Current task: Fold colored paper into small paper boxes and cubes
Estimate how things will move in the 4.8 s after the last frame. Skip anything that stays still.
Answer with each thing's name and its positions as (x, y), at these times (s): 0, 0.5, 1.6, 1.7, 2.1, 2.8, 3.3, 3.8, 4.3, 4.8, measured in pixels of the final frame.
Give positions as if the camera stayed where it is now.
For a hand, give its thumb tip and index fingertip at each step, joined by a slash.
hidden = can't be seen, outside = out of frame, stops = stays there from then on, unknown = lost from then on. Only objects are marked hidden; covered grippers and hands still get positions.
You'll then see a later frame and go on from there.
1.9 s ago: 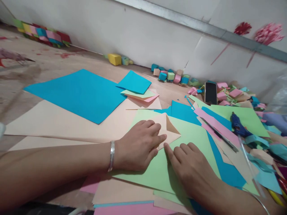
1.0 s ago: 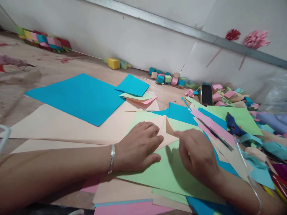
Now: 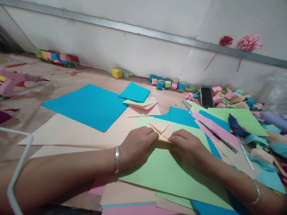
left hand: (154, 140)/(153, 144) (156, 134)/(151, 139) (155, 133)/(156, 125) (155, 134)/(158, 125) (155, 135)/(158, 122) (153, 134)/(158, 129) (162, 135)/(159, 122) (161, 129)/(157, 131) (160, 132)/(156, 132) (154, 127)/(160, 128)
right hand: (172, 144)/(170, 144) (173, 134)/(176, 140) (171, 134)/(171, 126) (171, 134)/(169, 123) (172, 134)/(171, 121) (177, 131)/(175, 132) (177, 131)/(179, 131) (174, 132)/(174, 133) (175, 133)/(173, 133) (179, 137)/(174, 136)

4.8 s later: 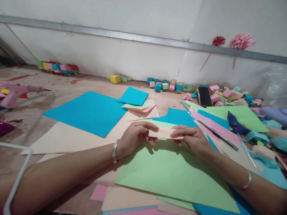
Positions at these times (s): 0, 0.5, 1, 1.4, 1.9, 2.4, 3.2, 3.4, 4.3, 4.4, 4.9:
small folded peach paper: (165, 134) (164, 133) (175, 137) (172, 136) (172, 136) (175, 139) (179, 147) stops
left hand: (153, 129)/(158, 130) (155, 133)/(156, 123) (176, 141)/(179, 141) (167, 138)/(175, 131) (168, 138)/(175, 133) (171, 141)/(176, 140) (179, 149)/(177, 152) (180, 149)/(179, 148) (179, 148)/(179, 146) (176, 147)/(181, 148) (174, 149)/(175, 150)
right hand: (178, 139)/(173, 138) (175, 137)/(171, 131) (171, 141)/(169, 146) (187, 143)/(186, 134) (182, 140)/(178, 139) (181, 143)/(178, 143) (181, 153)/(180, 155) (182, 152)/(179, 155) (184, 149)/(179, 153) (183, 149)/(179, 153) (183, 152)/(176, 151)

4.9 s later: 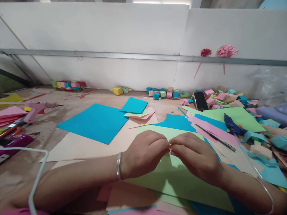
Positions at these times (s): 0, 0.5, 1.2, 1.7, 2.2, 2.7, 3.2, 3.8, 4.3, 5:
small folded peach paper: (170, 148) (169, 151) (171, 149) (170, 159) (168, 150) (165, 131) (165, 130) (171, 137) (170, 137) (168, 139)
left hand: (167, 149)/(168, 151) (168, 148)/(172, 152) (167, 147)/(172, 149) (168, 149)/(165, 148) (170, 146)/(169, 144) (172, 158)/(173, 150) (169, 138)/(170, 142) (167, 139)/(169, 137) (166, 138)/(167, 138) (165, 140)/(166, 143)
right hand: (175, 152)/(169, 152) (174, 153)/(172, 153) (172, 150)/(175, 147) (176, 153)/(177, 156) (178, 141)/(178, 143) (180, 136)/(179, 138) (170, 142)/(171, 145) (183, 135)/(179, 135) (180, 134)/(178, 138) (177, 138)/(174, 139)

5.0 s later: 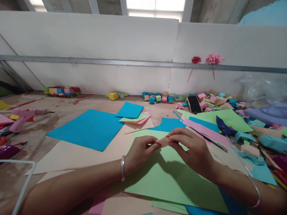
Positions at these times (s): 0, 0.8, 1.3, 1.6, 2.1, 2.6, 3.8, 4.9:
small folded peach paper: (163, 143) (163, 151) (161, 161) (162, 163) (160, 164) (164, 148) (162, 143) (164, 143)
left hand: (160, 144)/(162, 147) (167, 154)/(167, 154) (165, 157)/(165, 157) (165, 157)/(163, 159) (170, 148)/(169, 153) (168, 153)/(168, 152) (156, 146)/(155, 149) (153, 154)/(150, 158)
right hand: (171, 142)/(169, 143) (171, 157)/(165, 160) (169, 162)/(164, 163) (169, 159)/(166, 151) (171, 144)/(172, 154) (175, 139)/(171, 134) (169, 145)/(170, 149) (181, 153)/(181, 159)

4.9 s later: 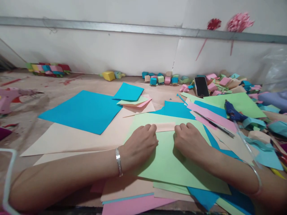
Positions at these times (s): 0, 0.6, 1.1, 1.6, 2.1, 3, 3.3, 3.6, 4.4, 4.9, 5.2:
small folded peach paper: (165, 127) (162, 127) (161, 128) (163, 127) (164, 126) (162, 127) (165, 127) (164, 127) (160, 121) (161, 125) (161, 126)
left hand: (153, 138)/(150, 142) (154, 130)/(155, 130) (152, 130)/(152, 132) (152, 130)/(152, 132) (154, 128)/(153, 128) (157, 135)/(151, 134) (158, 132)/(156, 128) (155, 124)/(157, 119) (156, 125)/(158, 117) (160, 133)/(152, 125) (158, 126)/(151, 128)
right hand: (183, 137)/(182, 143) (172, 130)/(167, 129) (168, 130)/(162, 126) (179, 132)/(175, 133) (179, 131)/(175, 134) (188, 134)/(186, 135) (184, 126)/(182, 128) (177, 123)/(179, 127) (177, 124)/(173, 125) (174, 128)/(171, 132) (173, 130)/(171, 133)

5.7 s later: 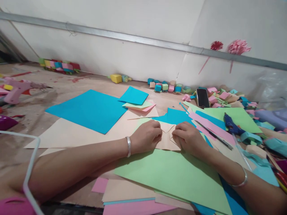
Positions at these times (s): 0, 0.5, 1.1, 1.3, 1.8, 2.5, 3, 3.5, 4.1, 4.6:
small folded peach paper: (166, 136) (167, 137) (166, 130) (167, 131) (170, 137) (169, 135) (167, 133) (166, 133) (169, 127) (169, 126)
left hand: (160, 136)/(160, 140) (170, 159)/(159, 142) (163, 138)/(161, 139) (161, 132)/(161, 135) (163, 135)/(163, 138) (161, 133)/(163, 128) (158, 130)/(161, 124) (158, 132)/(163, 121) (163, 129)/(160, 131) (167, 130)/(161, 131)
right hand: (176, 134)/(174, 139) (172, 152)/(176, 145) (173, 138)/(169, 138) (174, 133)/(170, 133) (175, 141)/(171, 143) (177, 133)/(177, 137) (176, 133)/(178, 137) (175, 134)/(171, 126) (178, 128)/(176, 118) (176, 132)/(178, 128)

